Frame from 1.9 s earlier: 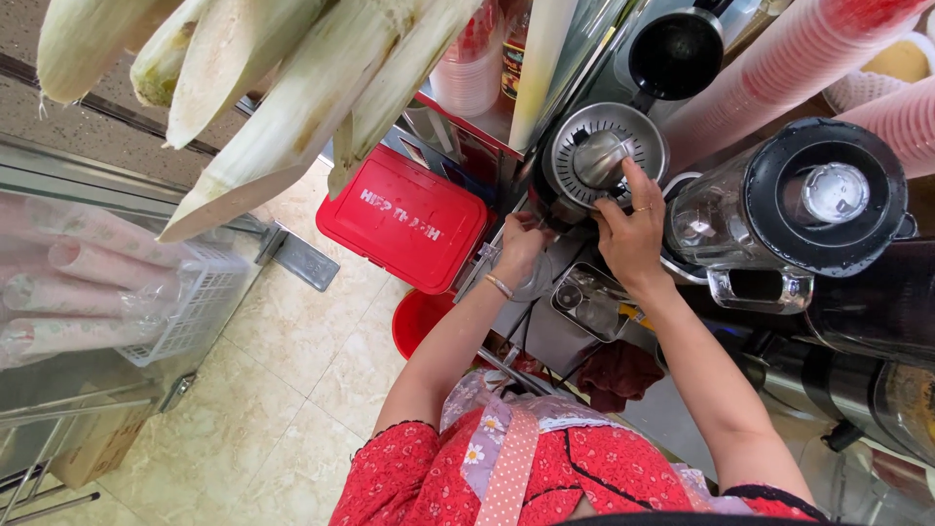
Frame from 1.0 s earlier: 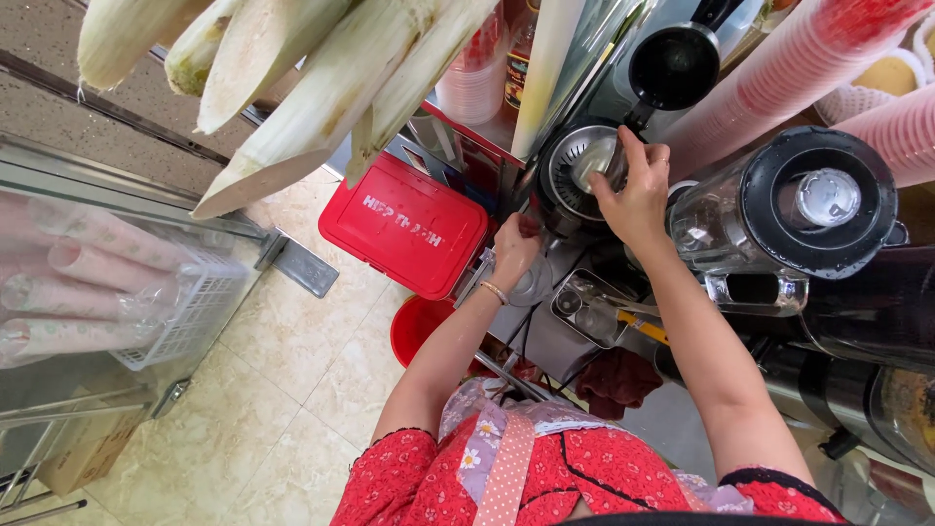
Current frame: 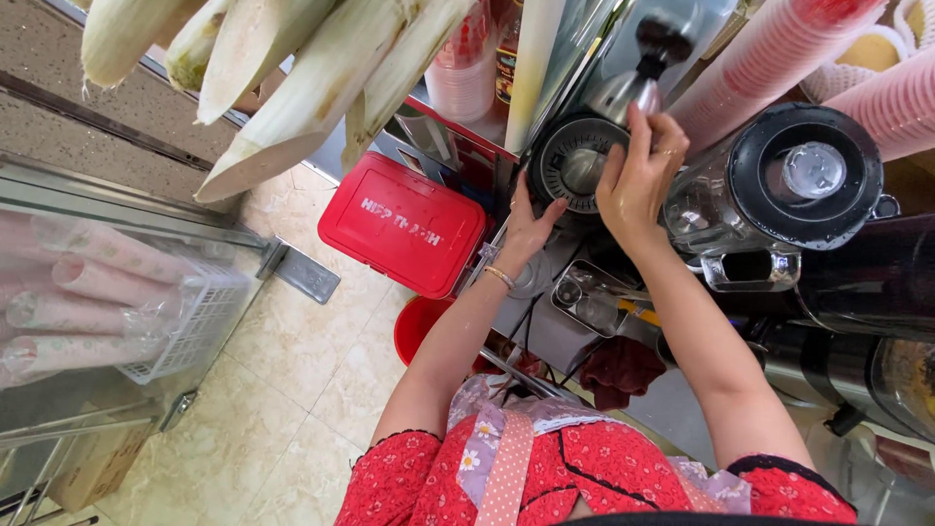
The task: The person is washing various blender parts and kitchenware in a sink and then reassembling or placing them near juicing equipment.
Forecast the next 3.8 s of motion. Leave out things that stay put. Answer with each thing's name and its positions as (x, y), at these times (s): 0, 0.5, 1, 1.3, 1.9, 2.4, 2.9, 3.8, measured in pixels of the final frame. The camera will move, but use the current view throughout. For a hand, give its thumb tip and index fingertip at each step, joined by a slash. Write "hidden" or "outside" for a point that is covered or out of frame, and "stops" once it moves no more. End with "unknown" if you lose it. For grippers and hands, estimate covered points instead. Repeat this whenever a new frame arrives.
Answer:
citrus press lever with dome: (643, 70) (585, 185) stops
clear plastic measuring cup: (530, 275) (530, 275) (520, 278) (441, 302) (499, 266) (550, 262) stops
maroon cleaning cloth: (619, 371) (619, 371) (600, 363) (535, 303) (493, 361) (676, 384) stops
left hand: (565, 204)/(522, 168) (551, 190)/(532, 170) (495, 281)/(486, 273) (416, 310)/(408, 311) (474, 265)/(460, 262) (514, 232)/(490, 211) (714, 418)/(722, 400) outside
right hand: (622, 148)/(639, 105) (584, 243)/(596, 212) (570, 379)/(576, 362) (533, 318)/(525, 305) (502, 379)/(499, 363) (696, 451)/(728, 447) (791, 502)/(791, 487) outside

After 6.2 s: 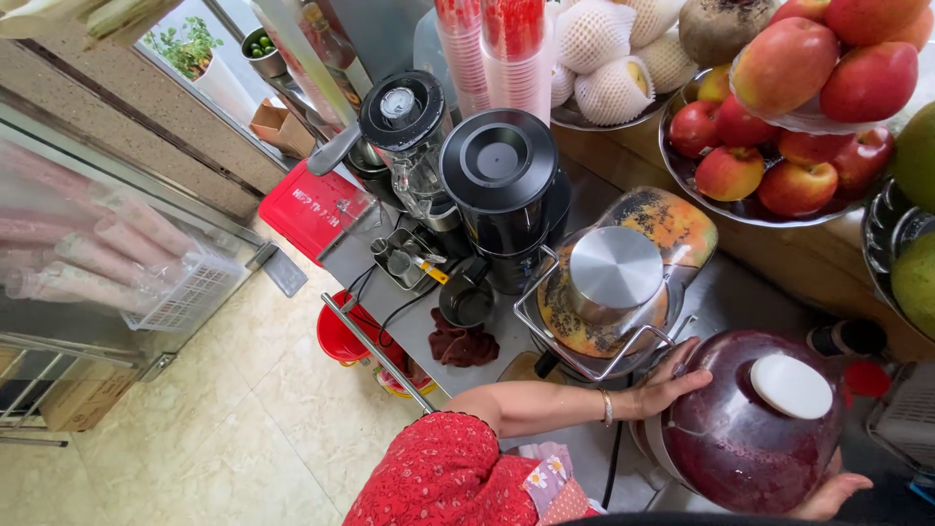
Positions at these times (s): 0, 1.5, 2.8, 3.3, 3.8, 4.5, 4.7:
maroon cleaning cloth: (462, 342) (462, 342) (462, 342) (462, 342) (462, 342) (574, 490) (684, 447)
purple-stained juicer top with white cap: (752, 421) (720, 437) (759, 440) (428, 412) (378, 335) (360, 339) (356, 343)
left hand: (703, 372)/(695, 336) (701, 395)/(698, 349) (668, 459)/(661, 408) (349, 439)/(381, 403) (318, 374)/(335, 345) (310, 377)/(336, 357) (311, 378)/(337, 357)
right hand: outside/(826, 481) (868, 508)/(826, 444) unknown

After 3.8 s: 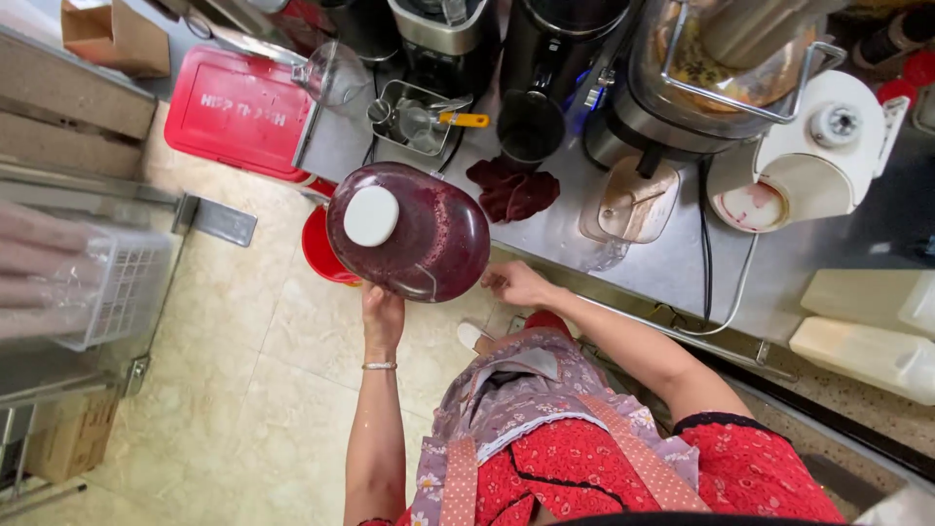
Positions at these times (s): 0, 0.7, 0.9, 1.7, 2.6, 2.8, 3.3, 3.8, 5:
maroon cleaning cloth: (513, 190) (700, 290) (756, 222) (736, 226) (727, 231) (717, 310) (545, 215) (528, 227) hidden
purple-stained juicer top with white cap: (409, 234) (402, 241) (405, 245) (408, 241) (420, 236) (419, 233) (437, 235) (397, 258) outside
left hand: (379, 293)/(375, 259) (373, 298)/(385, 270) (378, 298)/(388, 268) (384, 292)/(391, 265) (389, 292)/(391, 258) (390, 291)/(392, 266) (399, 286)/(399, 258) (337, 340)/(339, 303) outside
right hand: (496, 290)/(486, 277) (729, 249)/(719, 242) (761, 215)/(784, 212) (734, 229)/(741, 201) (736, 237)/(743, 228) (715, 279)/(720, 281) (531, 278)/(529, 242) (470, 301)/(472, 300) outside

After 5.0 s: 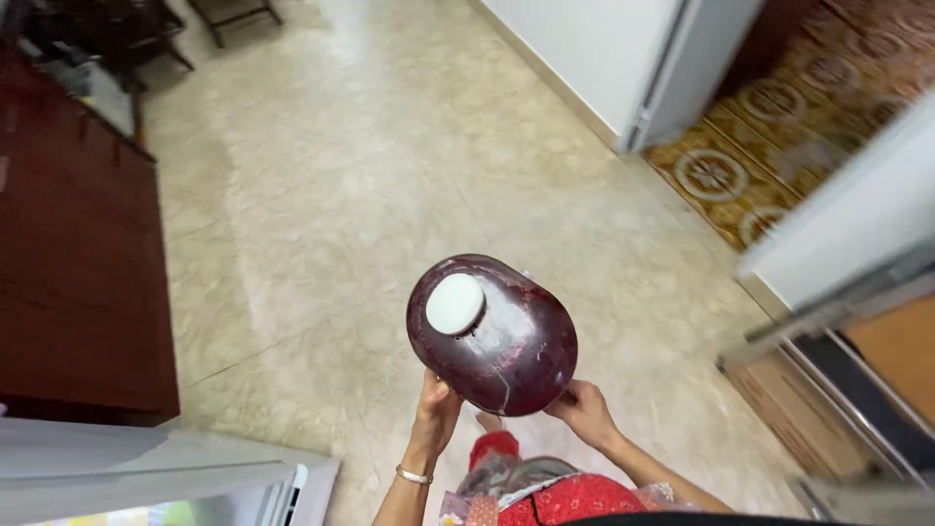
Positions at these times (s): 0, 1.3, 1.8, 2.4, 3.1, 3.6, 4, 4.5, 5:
purple-stained juicer top with white cap: (491, 335) outside outside outside outside outside outside outside outside
left hand: (443, 380)/(446, 341) outside outside outside outside outside outside outside outside
right hand: (548, 408)/(546, 399) outside outside outside outside outside outside outside outside

